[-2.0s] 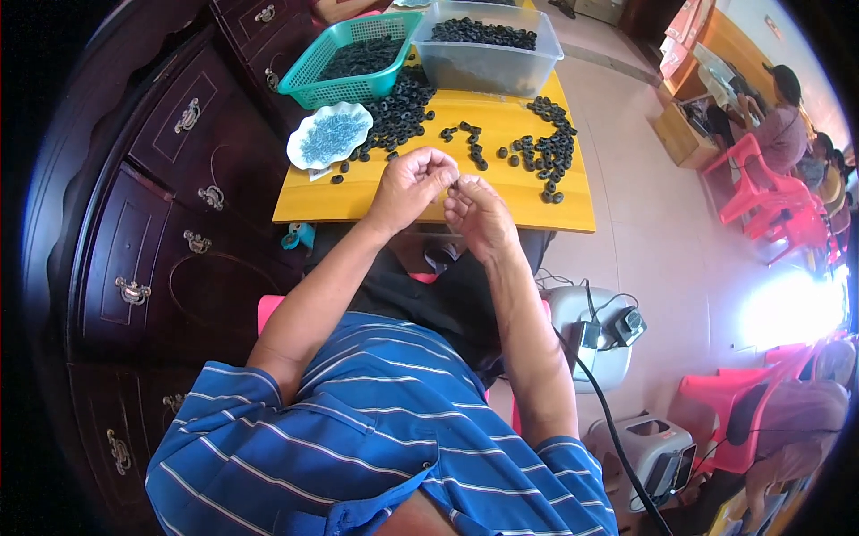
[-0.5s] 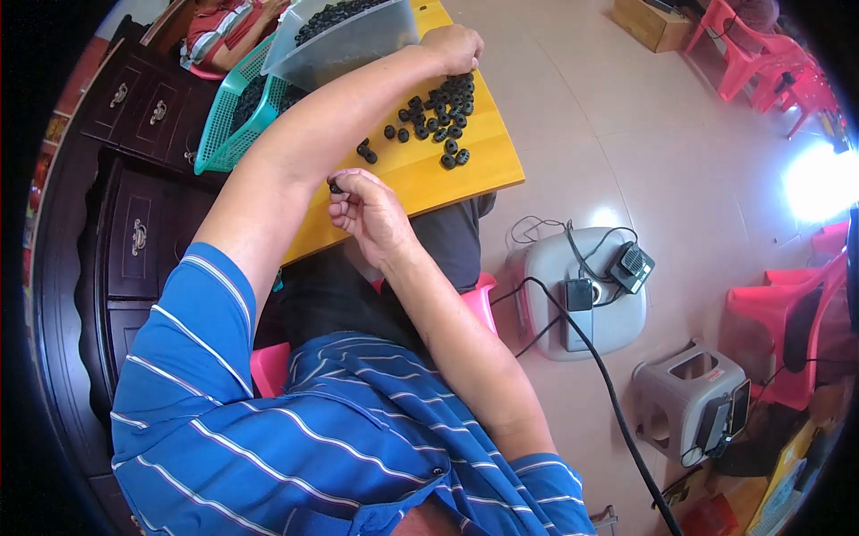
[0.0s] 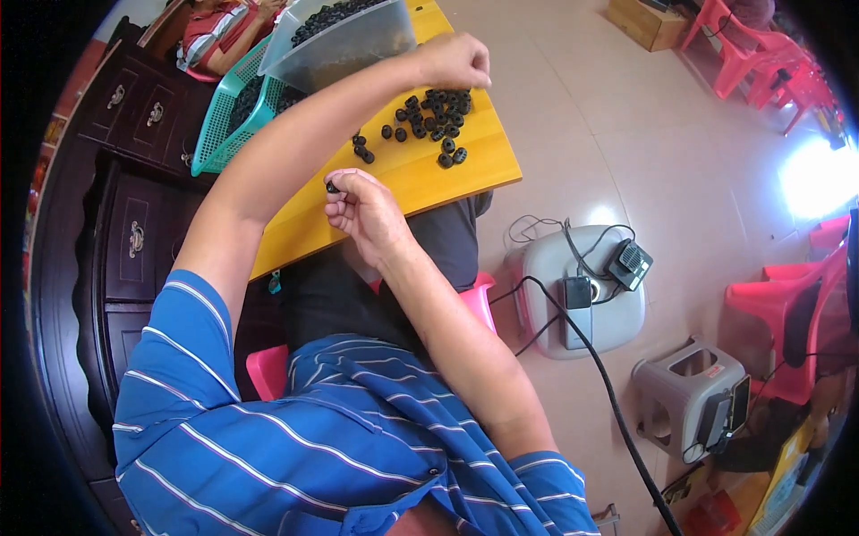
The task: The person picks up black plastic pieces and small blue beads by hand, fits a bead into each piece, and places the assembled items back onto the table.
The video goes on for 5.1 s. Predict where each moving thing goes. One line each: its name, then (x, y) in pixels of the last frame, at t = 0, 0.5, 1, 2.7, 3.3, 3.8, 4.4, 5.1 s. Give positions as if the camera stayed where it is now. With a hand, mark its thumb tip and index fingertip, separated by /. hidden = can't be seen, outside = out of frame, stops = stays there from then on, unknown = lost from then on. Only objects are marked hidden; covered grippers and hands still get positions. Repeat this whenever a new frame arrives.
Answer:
black oval plastic piece: (331, 186) (335, 192) (341, 191) (354, 151) (346, 159) (354, 168) (344, 149) (280, 131)
left hand: (484, 82)/(479, 77) (470, 120)/(474, 112) (338, 146)/(341, 138) (326, 146)/(330, 142) (326, 157)/(328, 153) (348, 172)/(344, 169) (338, 157)/(342, 133) (351, 159)/(346, 141)
right hand: (339, 177)/(330, 180) (342, 182)/(337, 184) (348, 181)/(341, 183) (354, 152)/(356, 147) (349, 156)/(350, 154) (360, 170)/(363, 170) (353, 155)/(352, 154) (358, 157)/(358, 159)

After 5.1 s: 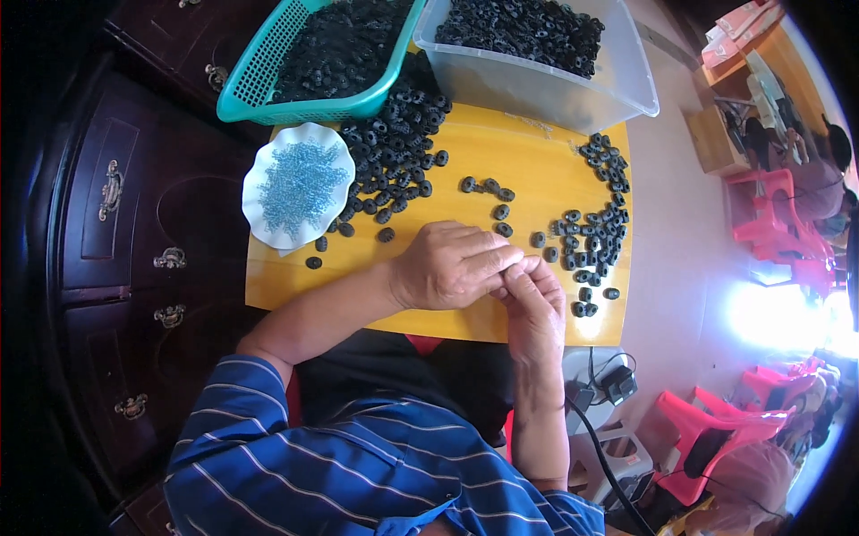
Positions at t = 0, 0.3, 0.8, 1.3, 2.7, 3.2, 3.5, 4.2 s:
black oval plastic piece: (446, 190) (411, 155) (346, 95) hidden hidden hidden hidden hidden
black oval plastic piece: (538, 240) (538, 240) (538, 240) (538, 240) hidden (539, 252) (517, 261) (508, 262)
left hand: (509, 270)/(518, 252) (505, 271)/(517, 252) (366, 109)/(358, 77) (328, 61)/(320, 18) (530, 229)/(527, 216) (547, 237)/(542, 240) (537, 238)/(548, 230) (543, 232)/(547, 226)
right hand: (514, 269)/(511, 269) (517, 266)/(511, 266) (500, 271)/(490, 265) (481, 280)/(474, 276) (504, 268)/(499, 261) (541, 263)/(543, 254) (521, 270)/(526, 259) (513, 271)/(515, 259)

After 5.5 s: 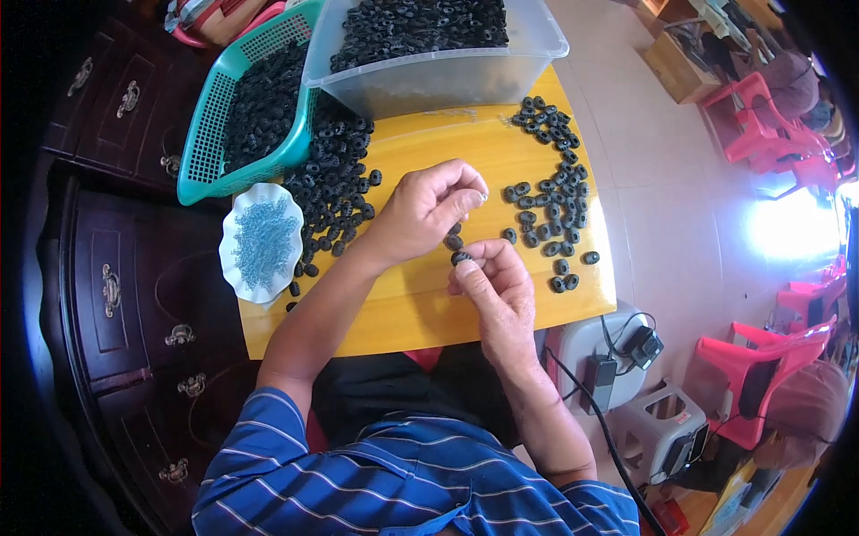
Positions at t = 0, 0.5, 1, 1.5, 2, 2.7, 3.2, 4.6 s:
black oval plastic piece: (460, 259) (458, 252) (423, 311) (445, 282) (465, 257) stops
black oval plastic piece: hidden hidden hidden hidden hidden (466, 377) (470, 388) (480, 364)
left hand: (477, 200)/(478, 199) (443, 253)/(448, 237) (404, 333)/(398, 326) (357, 378)/(374, 380) (363, 379)/(369, 375) (428, 394)/(433, 387) (458, 391)/(461, 386) (429, 195)/(421, 172)
right hand: (464, 264)/(462, 255) (457, 260)/(445, 264) (425, 325)/(417, 329) (441, 350)/(439, 349) (494, 199)/(502, 189) (474, 381)/(465, 371) (476, 391)/(466, 382) (487, 369)/(477, 358)

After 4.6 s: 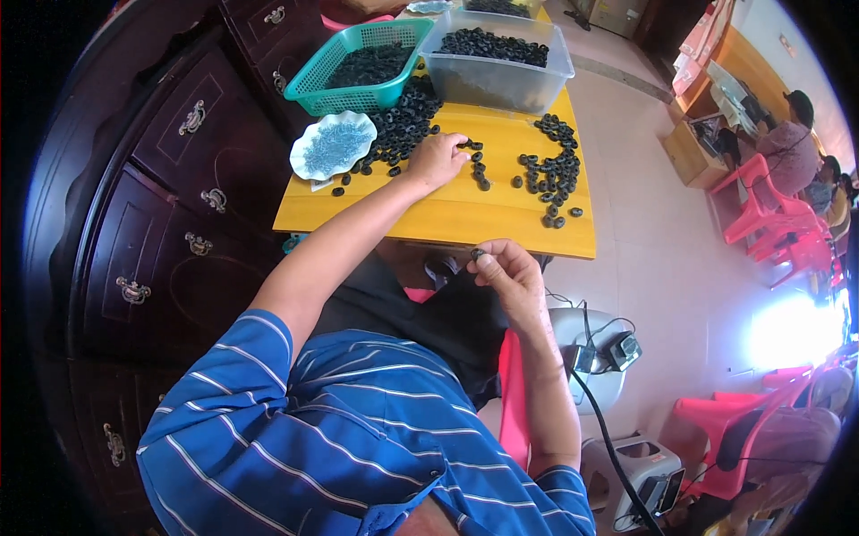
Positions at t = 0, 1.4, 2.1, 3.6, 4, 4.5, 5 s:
left hand: (467, 156)/(465, 141) (437, 199)/(447, 197) (452, 241)/(458, 237) (464, 249)/(469, 246) stops

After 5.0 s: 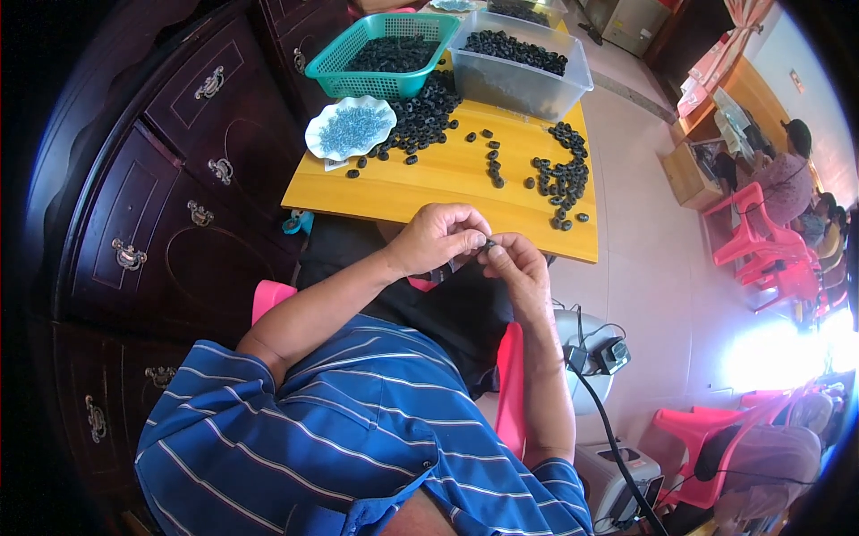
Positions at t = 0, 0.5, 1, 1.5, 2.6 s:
left hand: (481, 238)/(486, 237) (472, 226)/(478, 222) (476, 238)/(479, 236) (470, 249)/(471, 248) (489, 246)/(498, 215)

